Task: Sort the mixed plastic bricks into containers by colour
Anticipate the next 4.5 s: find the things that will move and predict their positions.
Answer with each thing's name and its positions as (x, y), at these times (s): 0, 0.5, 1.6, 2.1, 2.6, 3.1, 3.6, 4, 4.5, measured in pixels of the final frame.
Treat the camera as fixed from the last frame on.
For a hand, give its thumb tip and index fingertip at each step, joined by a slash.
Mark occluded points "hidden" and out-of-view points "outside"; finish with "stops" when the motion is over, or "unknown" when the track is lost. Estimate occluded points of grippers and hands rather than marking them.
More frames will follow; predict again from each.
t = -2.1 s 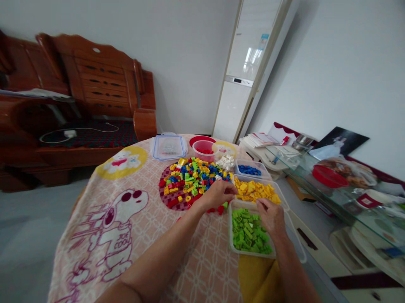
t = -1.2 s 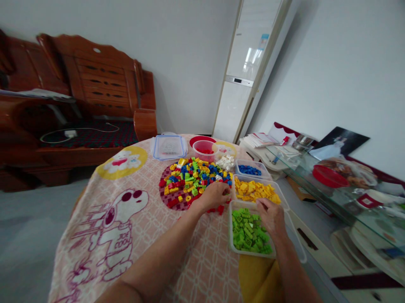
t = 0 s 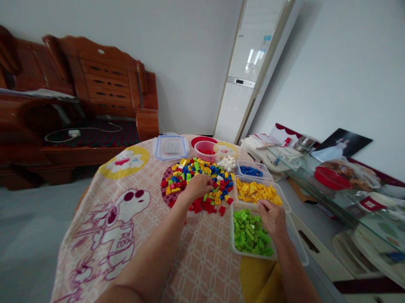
small green brick: hidden hidden hidden (219, 188) (240, 201) hidden hidden hidden hidden
left hand: (210, 187)/(211, 188) (217, 190)/(221, 189) (219, 191)/(219, 190) (219, 190)/(222, 185) (240, 208)/(244, 200) (217, 188)/(221, 187) (215, 193)/(218, 194) (219, 187)/(221, 187) (237, 205)/(243, 204)

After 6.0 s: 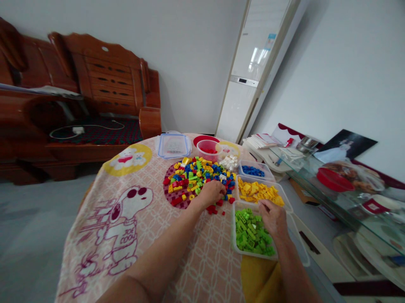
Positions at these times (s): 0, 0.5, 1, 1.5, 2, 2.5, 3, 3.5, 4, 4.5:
left hand: (220, 195)/(225, 195) (219, 198)/(224, 197) (237, 200)/(238, 199) (227, 190)/(230, 191) (214, 194)/(216, 191) (230, 191)/(229, 192) (250, 213)/(250, 208) (212, 186)/(213, 186) (209, 187)/(209, 186) (217, 187)/(218, 188)

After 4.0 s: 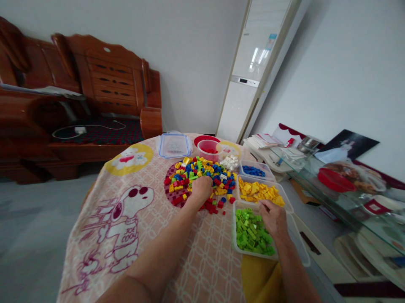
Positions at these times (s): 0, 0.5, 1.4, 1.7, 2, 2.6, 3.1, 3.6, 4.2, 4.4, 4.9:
small green brick: hidden hidden hidden hidden (211, 189) (223, 199) (248, 210) hidden hidden hidden hidden
left hand: (210, 187)/(210, 186) (218, 187)/(219, 188) (215, 189)/(218, 190) (206, 194)/(212, 192) (207, 194)/(212, 193) (227, 193)/(230, 193) (246, 212)/(251, 210) (221, 194)/(223, 195) (216, 201)/(217, 201) (218, 195)/(219, 198) (243, 204)/(245, 203)

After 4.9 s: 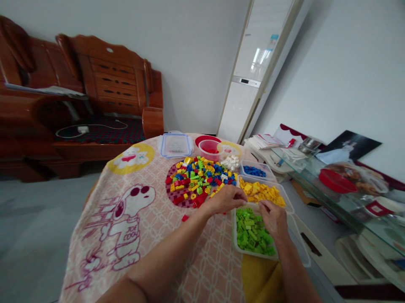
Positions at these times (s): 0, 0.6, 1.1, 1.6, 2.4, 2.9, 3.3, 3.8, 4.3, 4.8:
small green brick: (200, 190) (200, 190) (200, 190) (206, 193) (249, 209) hidden hidden hidden hidden hidden
left hand: (244, 204)/(246, 203) (201, 178)/(201, 180) (204, 187)/(205, 186) (208, 184)/(213, 183) (245, 212)/(252, 208) (211, 189)/(211, 188) (207, 191)/(208, 190) (221, 179)/(219, 185) (248, 205)/(248, 209) (225, 184)/(228, 184)

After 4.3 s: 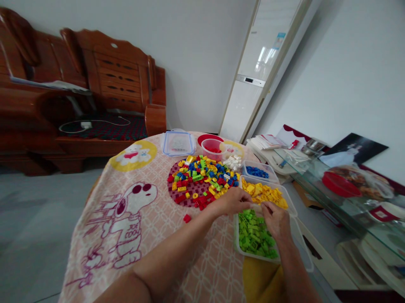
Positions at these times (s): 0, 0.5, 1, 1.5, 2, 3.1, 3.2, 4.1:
left hand: (251, 206)/(250, 210) (228, 184)/(231, 184) (212, 183)/(216, 184) (213, 186)/(217, 185) (215, 184)/(217, 183) (214, 183)/(217, 183) (212, 185)/(215, 185) (213, 186)/(215, 187)

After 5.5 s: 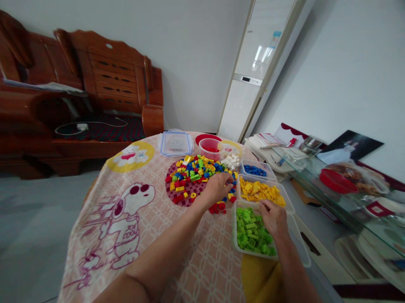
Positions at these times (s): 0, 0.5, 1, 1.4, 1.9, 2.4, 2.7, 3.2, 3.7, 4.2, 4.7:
small green brick: hidden hidden hidden (216, 188) (220, 186) (245, 203) hidden hidden hidden hidden hidden
small green brick: hidden hidden hidden hidden hidden hidden hidden hidden (225, 187) (231, 189) (244, 201)
left hand: (230, 185)/(234, 184) (212, 188)/(213, 187) (219, 190)/(218, 189) (214, 187)/(218, 187) (220, 187)/(221, 185) (248, 208)/(249, 205) (233, 190)/(235, 188) (221, 190)/(222, 187) (222, 192)/(225, 191) (230, 188)/(234, 188) (244, 199)/(249, 198)

